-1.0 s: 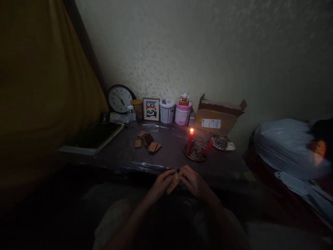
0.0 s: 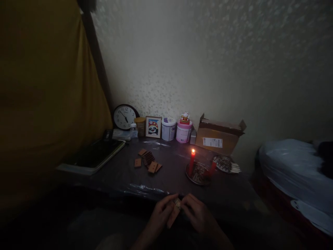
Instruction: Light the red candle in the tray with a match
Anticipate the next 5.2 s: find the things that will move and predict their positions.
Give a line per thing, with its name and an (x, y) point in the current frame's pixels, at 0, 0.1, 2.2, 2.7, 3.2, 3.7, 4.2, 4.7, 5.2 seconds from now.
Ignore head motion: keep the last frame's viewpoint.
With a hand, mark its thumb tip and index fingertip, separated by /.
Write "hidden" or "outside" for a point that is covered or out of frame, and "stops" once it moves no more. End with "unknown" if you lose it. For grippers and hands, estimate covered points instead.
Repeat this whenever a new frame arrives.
small brown matchbox: (174, 215) (173, 215) hidden hidden (173, 210) (170, 202) (170, 199) (170, 195) (168, 199)

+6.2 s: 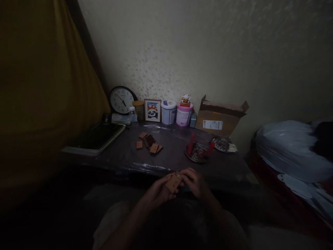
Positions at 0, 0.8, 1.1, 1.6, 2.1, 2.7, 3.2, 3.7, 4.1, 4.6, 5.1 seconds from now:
small brown matchbox: (173, 183) (172, 184) (172, 185) (170, 183) (168, 178) (167, 176) (168, 175) (171, 172) stops
wooden matchstick: hidden hidden hidden hidden (178, 168) (175, 165) (174, 165) (179, 162) (184, 161) (190, 165) (189, 164)
left hand: (171, 177)/(179, 175) (170, 176)/(178, 175) (171, 176)/(179, 176) (170, 174)/(176, 171) (167, 169)/(173, 165) (165, 167)/(169, 161) (165, 167)/(169, 166) (171, 170)/(172, 164) (173, 173)/(173, 164) stops
right hand: (182, 175)/(178, 176) (180, 178)/(179, 182) (180, 178)/(179, 183) (183, 178)/(181, 181) (185, 172)/(180, 173) (172, 180)/(172, 172) (170, 182)/(171, 171) (176, 176)/(176, 169) (182, 172)/(183, 167) (192, 166)/(190, 165) (193, 165)/(193, 162)

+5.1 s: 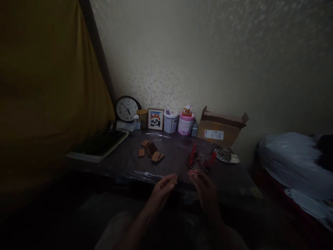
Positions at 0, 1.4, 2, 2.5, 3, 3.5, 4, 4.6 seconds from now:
small brown matchbox: (174, 181) (175, 181) (177, 181) (177, 183) (176, 182) (181, 180) (178, 183) (176, 183)
wooden matchstick: (191, 174) (182, 180) (182, 180) hidden hidden hidden (199, 172) (200, 174)
right hand: (195, 175)/(194, 172) (186, 183)/(182, 180) (187, 183)/(182, 181) (187, 182)/(182, 180) (187, 180)/(183, 177) (193, 180)/(187, 176) (201, 175)/(197, 173) (205, 177)/(202, 175)

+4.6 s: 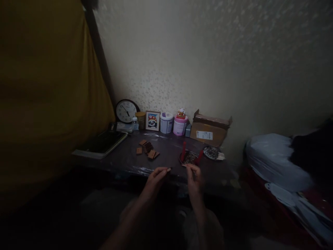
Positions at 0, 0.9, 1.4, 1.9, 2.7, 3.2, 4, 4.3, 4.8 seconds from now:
small brown matchbox: (166, 173) (166, 173) (165, 173) (154, 182) (151, 184) stops
wooden matchstick: (185, 166) (186, 164) (187, 163) (187, 162) (187, 161) (188, 159) (190, 147) (191, 145) (190, 142)
left hand: (166, 171)/(167, 170) (165, 171)/(167, 170) (164, 171)/(166, 170) (151, 179)/(154, 177) (147, 183)/(150, 180) stops

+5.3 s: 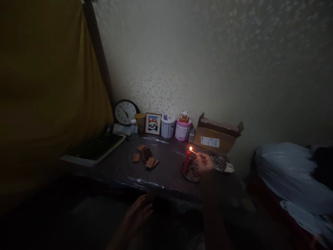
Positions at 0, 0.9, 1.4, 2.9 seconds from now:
wooden matchstick: (194, 152) (194, 152) (194, 152) (245, 167)
right hand: (198, 154)/(197, 154) (197, 154)/(197, 154) (197, 154)/(197, 155) (249, 173)/(249, 173)

